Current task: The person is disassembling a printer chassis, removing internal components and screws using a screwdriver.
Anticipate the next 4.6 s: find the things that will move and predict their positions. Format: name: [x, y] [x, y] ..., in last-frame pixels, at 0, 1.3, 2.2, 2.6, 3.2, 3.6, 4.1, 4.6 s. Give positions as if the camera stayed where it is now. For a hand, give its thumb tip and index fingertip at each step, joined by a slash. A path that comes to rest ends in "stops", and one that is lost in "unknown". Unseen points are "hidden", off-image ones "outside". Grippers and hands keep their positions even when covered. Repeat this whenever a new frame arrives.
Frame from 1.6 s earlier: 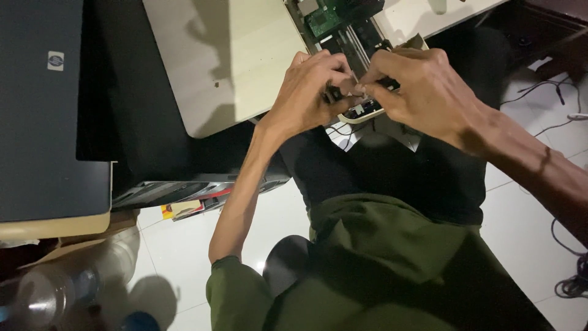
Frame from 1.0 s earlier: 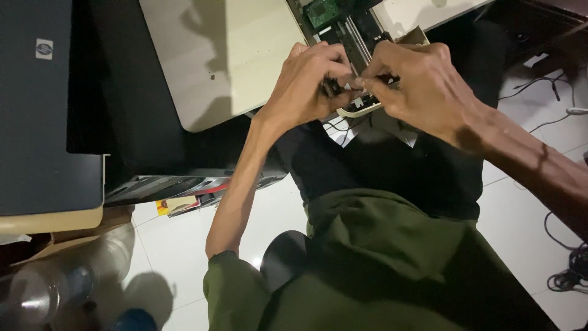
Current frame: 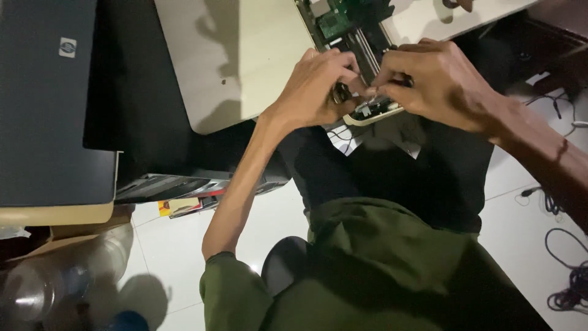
small metal hex key: [367, 86] [369, 85] [370, 88] hidden hidden hidden [358, 95] hidden
left hand: [367, 104]/[355, 101] [367, 104]/[359, 98] [357, 102]/[364, 97] [365, 103]/[353, 101] [351, 102]/[352, 100] [347, 106]/[356, 101] [363, 106]/[362, 85] [366, 104]/[360, 101]
right hand: [376, 89]/[381, 84] [377, 88]/[385, 80] [378, 94]/[387, 84] [373, 88]/[375, 88] [359, 88]/[391, 94] [371, 88]/[391, 101] [389, 93]/[359, 87] [359, 88]/[410, 106]

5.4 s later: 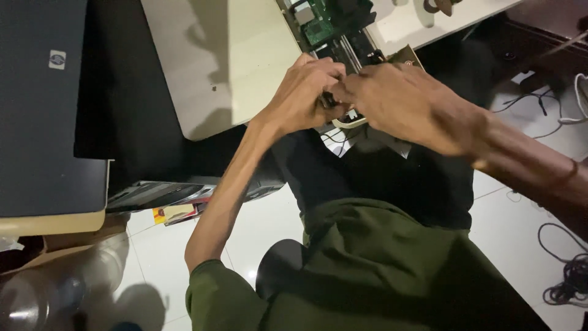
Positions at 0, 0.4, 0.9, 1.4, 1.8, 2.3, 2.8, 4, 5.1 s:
left hand: [341, 107]/[343, 109] [345, 109]/[344, 111] [344, 106]/[338, 110] [348, 106]/[352, 110] [338, 107]/[341, 114] [350, 108]/[351, 110] [353, 107]/[348, 102] [346, 104]/[330, 107] [348, 105]/[344, 111]
right hand: [348, 99]/[353, 99] [385, 109]/[348, 95] [355, 104]/[367, 96] [350, 94]/[384, 108] [358, 105]/[363, 99] [385, 98]/[359, 93] [364, 90]/[384, 86] [351, 100]/[387, 115] [342, 92]/[382, 103]

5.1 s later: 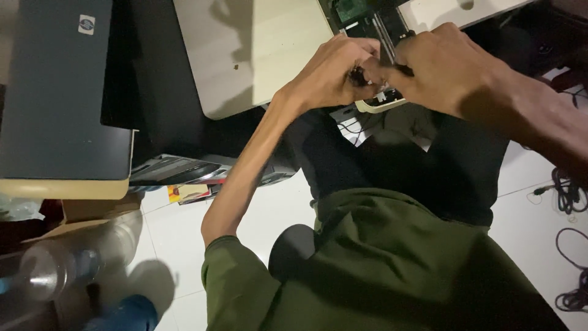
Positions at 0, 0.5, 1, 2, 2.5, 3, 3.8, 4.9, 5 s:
small metal hex key: hidden [389, 76] [384, 78] [376, 82] [382, 81] hidden hidden hidden hidden
left hand: [375, 88]/[370, 94] [375, 85]/[365, 89] [382, 90]/[369, 87] [383, 88]/[362, 87] [381, 89]/[373, 82] [386, 86]/[385, 69] [381, 82]/[369, 86] stops
right hand: [370, 73]/[411, 87] [383, 92]/[390, 73] [405, 82]/[368, 68] [383, 86]/[398, 75] [394, 86]/[382, 58] [387, 80]/[377, 65] [396, 74]/[386, 78] [404, 57]/[395, 62] [405, 56]/[394, 60]

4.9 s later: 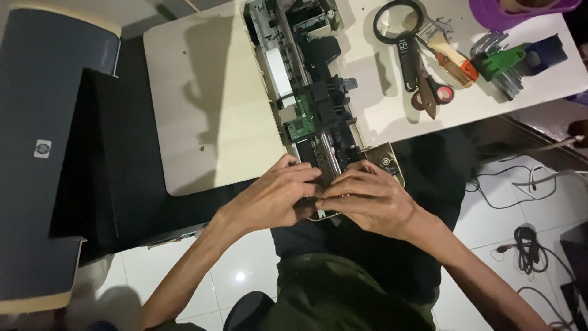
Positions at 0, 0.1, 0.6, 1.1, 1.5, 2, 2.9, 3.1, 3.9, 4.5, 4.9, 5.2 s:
small metal hex key: hidden hidden [394, 157] [416, 136] [412, 138] [410, 142] stops
tiny screw: hidden hidden hidden hidden hidden hidden hidden hidden hidden [329, 192] [350, 158] [365, 133]
left hand: [314, 207]/[308, 210] [314, 206]/[309, 209] [323, 203]/[320, 201] [318, 203]/[327, 204] [318, 204]/[324, 203] [315, 199]/[322, 204] [308, 196]/[326, 201] [310, 200]/[325, 202] [315, 201]/[323, 204] [312, 199]/[324, 202] [319, 199]/[318, 198] [324, 204]/[323, 198]
right hand: [331, 203]/[321, 209] [332, 202]/[320, 208] [411, 150]/[409, 149] [431, 126]/[431, 124] [426, 130]/[427, 125] [424, 131]/[425, 127] [428, 132]/[429, 128] stops

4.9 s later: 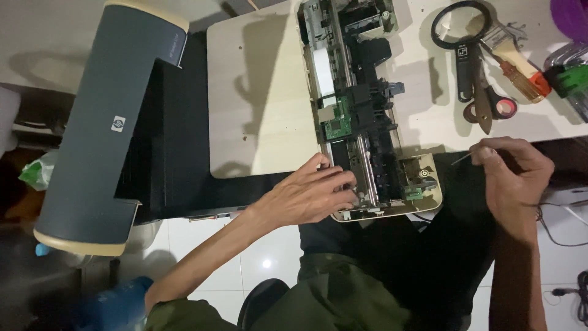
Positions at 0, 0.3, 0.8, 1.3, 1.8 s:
small metal hex key: [461, 158] [461, 158] [466, 157] [463, 164] [494, 117]
tiny screw: [388, 164] [409, 140] [444, 99] [471, 75] hidden
left hand: [350, 201]/[349, 200] [354, 207]/[354, 201] [459, 89]/[454, 86] [474, 71]/[471, 68] [343, 100]/[343, 76]
right hand: [482, 147]/[482, 147] [482, 148]/[484, 146] [489, 148]/[488, 144] [485, 152]/[484, 147] [509, 107]/[508, 97]

